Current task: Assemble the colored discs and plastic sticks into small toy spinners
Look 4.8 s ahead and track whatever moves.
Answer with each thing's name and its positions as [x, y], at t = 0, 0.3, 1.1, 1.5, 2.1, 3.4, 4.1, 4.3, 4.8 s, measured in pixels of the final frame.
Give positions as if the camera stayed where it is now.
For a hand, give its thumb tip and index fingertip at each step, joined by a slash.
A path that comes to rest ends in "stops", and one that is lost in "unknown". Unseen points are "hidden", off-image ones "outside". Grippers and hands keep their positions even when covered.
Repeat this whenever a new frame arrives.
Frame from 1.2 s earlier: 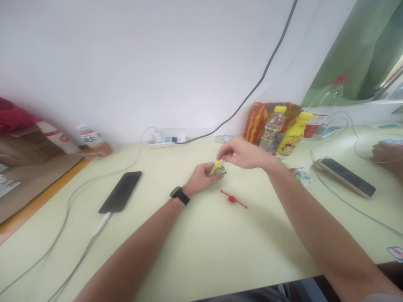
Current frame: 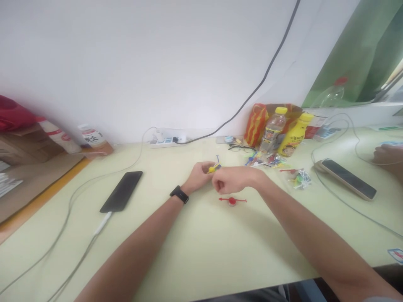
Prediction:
red disc-and-stick spinner: [232, 201] [231, 201] [225, 199] [229, 212] [236, 205] [211, 151] [205, 169] [206, 170] [207, 172]
left hand: [220, 175]/[221, 167] [221, 172]/[219, 164] [222, 175]/[219, 163] [221, 174]/[217, 162] [220, 170]/[216, 159] [224, 175]/[222, 166] [222, 170]/[221, 163] [222, 166]/[223, 162] [214, 154]/[217, 155]
right hand: [228, 197]/[225, 198] [246, 203]/[243, 199] [239, 178]/[232, 178] [237, 212]/[227, 209] [234, 205]/[229, 200] [213, 150]/[211, 155] [218, 152]/[216, 156] [220, 155]/[219, 162] [226, 148]/[222, 148]

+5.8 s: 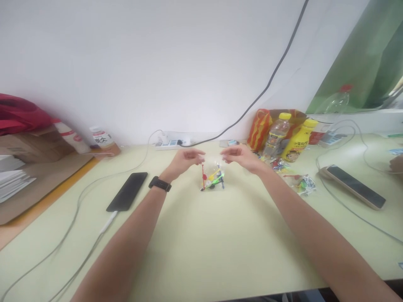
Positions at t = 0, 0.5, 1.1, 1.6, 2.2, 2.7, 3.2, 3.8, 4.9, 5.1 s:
clear plastic bag of colorful spinners: [213, 176] [211, 173] [212, 176] [210, 174] [212, 173] [213, 174] [212, 167] [211, 169] [213, 169] [214, 167]
red disc-and-stick spinner: [204, 177] [203, 174] [204, 177] [201, 176] [203, 175] [204, 176] [204, 169] [203, 169] [205, 169] [206, 167]
right hand: [223, 159]/[220, 156] [225, 160]/[221, 160] [216, 162]/[216, 166] [219, 159]/[220, 161] [220, 157]/[220, 156] [219, 160]/[217, 159] [222, 155]/[219, 154] stops

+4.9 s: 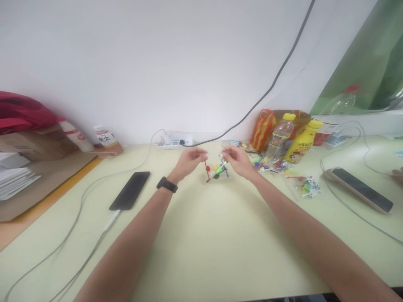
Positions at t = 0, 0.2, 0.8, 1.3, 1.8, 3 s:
left hand: [208, 157]/[207, 154] [208, 157]/[208, 155] [209, 155]/[209, 156] [207, 154]/[208, 154] [215, 156]/[215, 154] [199, 155]/[198, 155]
right hand: [223, 154]/[222, 154] [224, 153]/[223, 153] [220, 156]/[219, 152] [224, 153]/[221, 152] [218, 157]/[218, 159] [212, 188]/[209, 191]

